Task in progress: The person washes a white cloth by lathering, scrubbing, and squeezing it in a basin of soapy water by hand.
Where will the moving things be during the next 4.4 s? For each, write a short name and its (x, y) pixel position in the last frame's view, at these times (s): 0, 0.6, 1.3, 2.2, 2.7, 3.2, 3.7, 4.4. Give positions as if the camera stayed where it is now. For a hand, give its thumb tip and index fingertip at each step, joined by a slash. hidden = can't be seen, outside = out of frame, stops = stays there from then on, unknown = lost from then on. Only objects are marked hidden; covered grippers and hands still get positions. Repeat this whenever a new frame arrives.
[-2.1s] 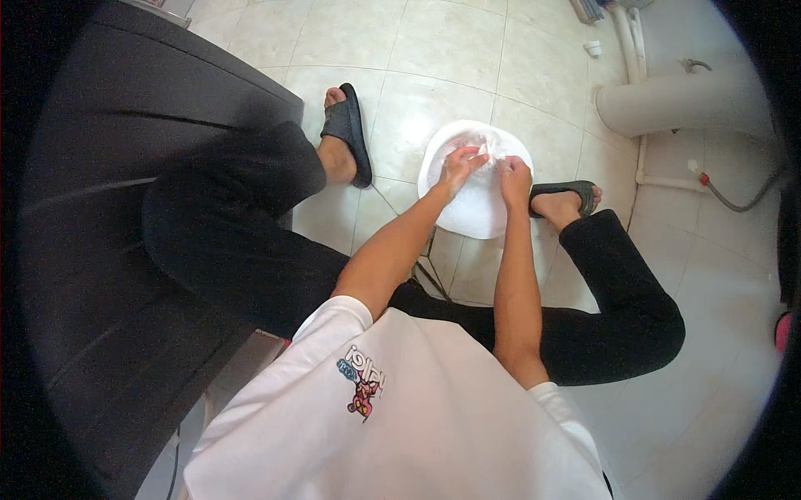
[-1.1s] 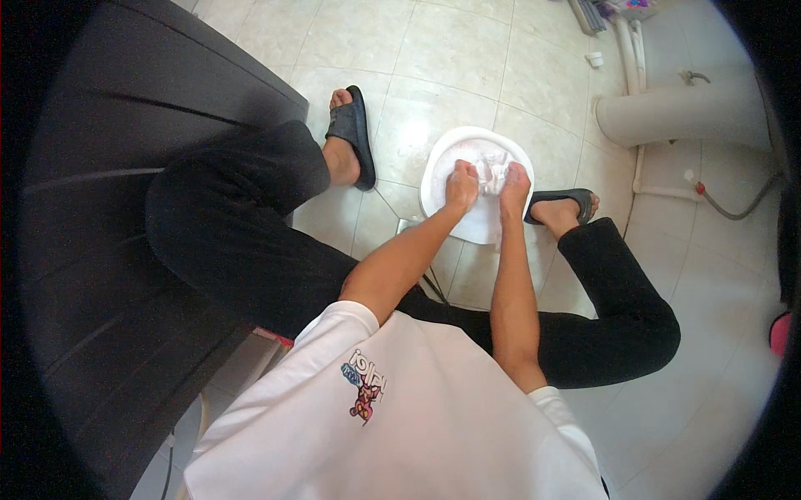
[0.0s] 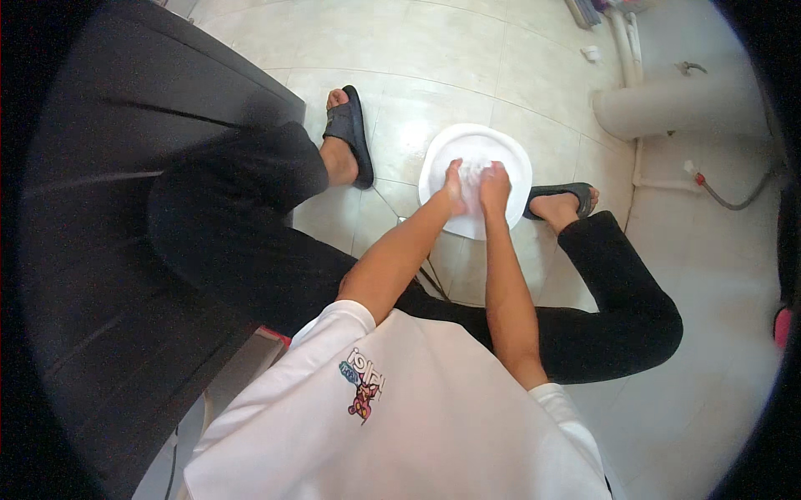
white cloth: (472, 180) (479, 182) (479, 183) (469, 168) (486, 188) (505, 187) (472, 169) (480, 178)
left hand: (465, 160)/(484, 174) (484, 157)/(498, 167) (481, 159)/(492, 167) (473, 161)/(489, 170) (484, 165)/(497, 172) (485, 174)/(495, 181) (465, 154)/(478, 161) (464, 174)/(458, 158)
right hand: (489, 173)/(491, 166) (490, 160)/(493, 168) (495, 155)/(495, 167) (483, 167)/(483, 179) (504, 169)/(504, 176) (495, 170)/(497, 181) (462, 169)/(467, 185) (494, 184)/(503, 178)

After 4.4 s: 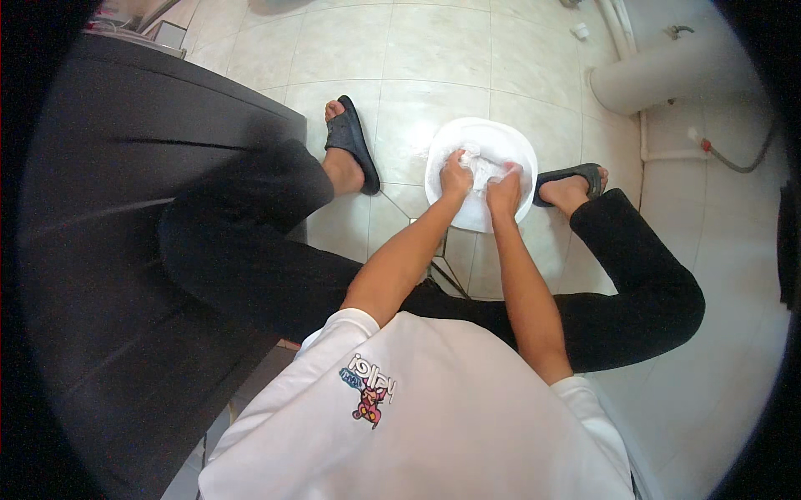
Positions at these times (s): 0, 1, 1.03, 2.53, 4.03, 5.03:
left hand: (467, 168)/(460, 153) (461, 160)/(468, 165) (462, 159)/(469, 163) (467, 169)/(461, 166) (467, 155)/(493, 162) (471, 153)/(492, 161)
right hand: (497, 175)/(506, 168) (486, 160)/(492, 161) (488, 159)/(493, 161) (504, 152)/(500, 154) (492, 161)/(495, 163) (473, 170)/(477, 177)

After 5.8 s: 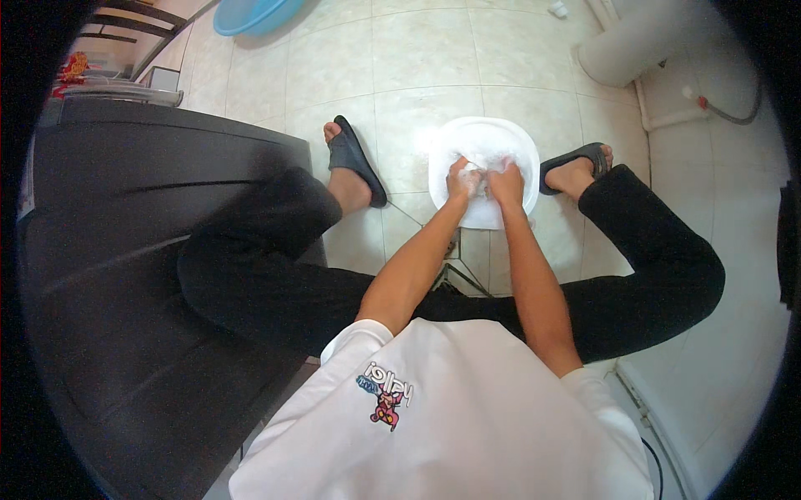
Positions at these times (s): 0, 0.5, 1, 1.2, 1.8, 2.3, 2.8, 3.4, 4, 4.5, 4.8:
white cloth: (483, 170) (482, 162) (487, 173) (478, 179) (460, 172) (460, 159) (468, 163) (475, 165) (467, 167) (480, 175) (477, 167)
left hand: (475, 169)/(474, 161) (462, 162)/(464, 159) (473, 163)/(478, 166) (467, 162)/(479, 166) (468, 155)/(491, 159) (459, 147)/(479, 155) (468, 144)/(475, 148) (469, 141)/(482, 150) (460, 141)/(470, 150) (472, 143)/(473, 148) (474, 158)/(460, 144)
right hand: (491, 168)/(500, 159) (516, 145)/(513, 147) (489, 169)/(502, 162) (484, 157)/(493, 155) (468, 155)/(476, 159) (453, 166)/(466, 170) (467, 165)/(472, 171) (467, 169)/(477, 177) (456, 175)/(467, 181) (500, 169)/(507, 175) (488, 183)/(501, 183)

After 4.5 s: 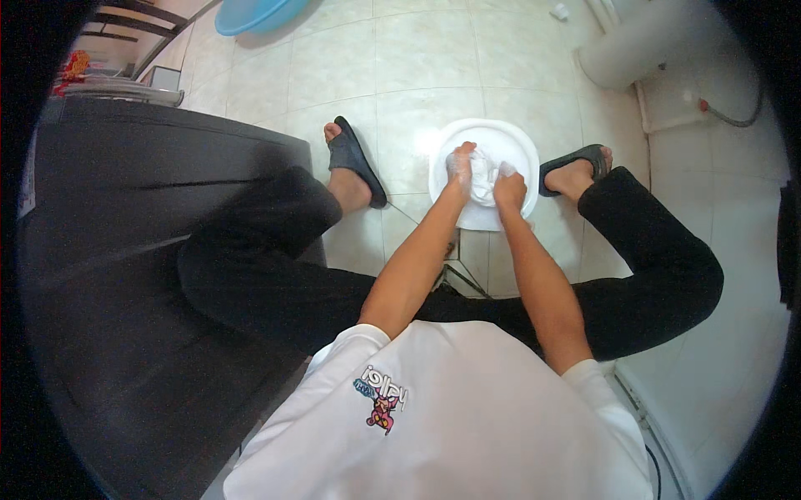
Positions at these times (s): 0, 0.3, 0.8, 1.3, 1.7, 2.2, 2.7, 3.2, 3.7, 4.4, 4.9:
white cloth: (483, 179) (481, 171) (487, 155) (487, 153) (488, 151) (493, 145) (500, 146) (499, 170) (492, 170) (481, 163) (477, 175)
left hand: (477, 147)/(478, 153) (478, 162)/(466, 148) (481, 156)/(480, 138) (478, 145)/(480, 126) (480, 146)/(480, 125) (492, 142)/(478, 126) (472, 145)/(471, 150) (484, 152)/(495, 156) (480, 149)/(471, 153) (465, 146)/(466, 154) (475, 152)/(492, 159)
right hand: (503, 174)/(510, 180) (491, 186)/(504, 187) (484, 176)/(490, 164) (493, 167)/(494, 155) (492, 165)/(497, 158) (502, 153)/(510, 149) (520, 128)/(525, 134) (502, 164)/(516, 156) (500, 164)/(505, 161) (498, 155)/(509, 160) (485, 168)/(488, 160)

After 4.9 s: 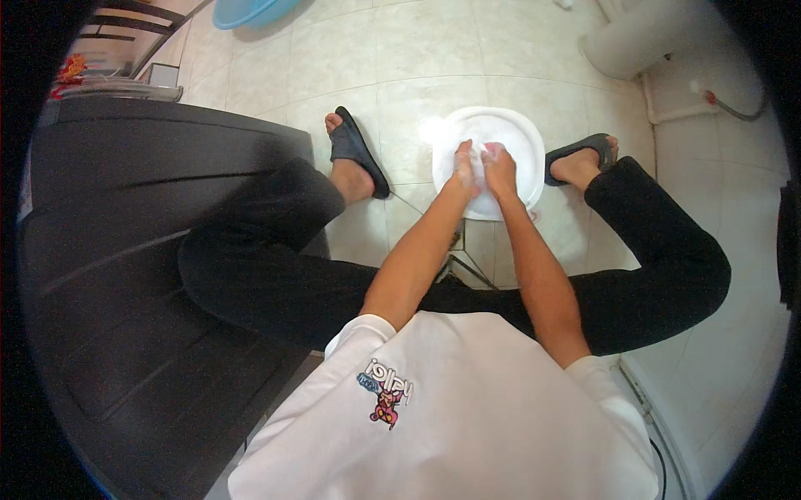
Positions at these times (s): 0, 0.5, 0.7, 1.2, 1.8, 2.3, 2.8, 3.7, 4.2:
white cloth: (478, 164) (494, 161) (496, 161) (498, 164) (487, 157) (500, 161) (478, 156) (498, 145) (486, 160)
left hand: (476, 139)/(494, 147) (464, 140)/(477, 142) (488, 134)/(499, 140) (506, 145)/(513, 147) (490, 139)/(493, 144) (484, 140)/(487, 146) (490, 148)/(491, 158) (485, 149)/(475, 134) (470, 140)/(454, 140)
right hand: (487, 156)/(489, 147) (473, 147)/(481, 147) (494, 144)/(499, 153) (508, 143)/(511, 153) (501, 145)/(501, 151) (497, 150)/(497, 152) (486, 148)/(487, 154) (522, 137)/(520, 148) (506, 158)/(512, 157)

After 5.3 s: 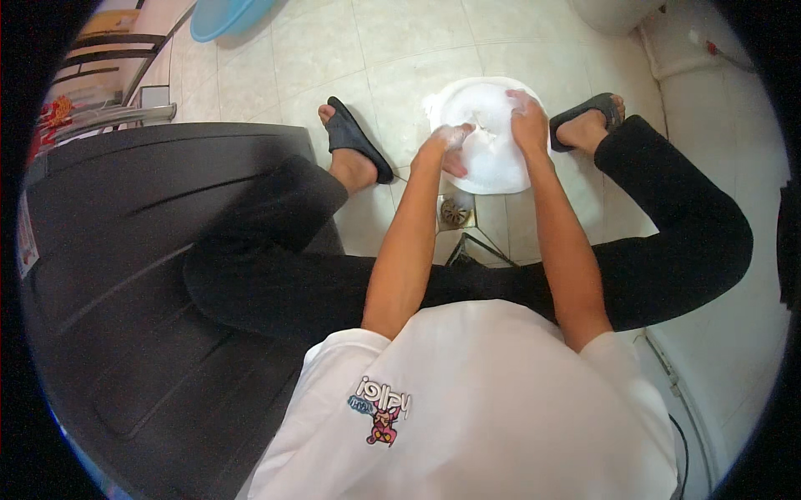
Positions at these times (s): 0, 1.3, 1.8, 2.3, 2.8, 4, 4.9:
white cloth: (489, 129) (484, 123) (488, 130) (499, 132) (467, 124) (504, 132) (476, 135)
left hand: (473, 127)/(461, 144) (459, 112)/(485, 113) (470, 109)/(491, 115) (496, 109)/(494, 110) (463, 114)/(483, 116) (492, 109)/(505, 114) (482, 120)/(500, 122)
right hand: (518, 110)/(511, 94) (499, 107)/(501, 98) (495, 130)/(500, 117) (513, 114)/(518, 113) (471, 116)/(482, 122) (509, 113)/(516, 121) (467, 138)/(482, 142)

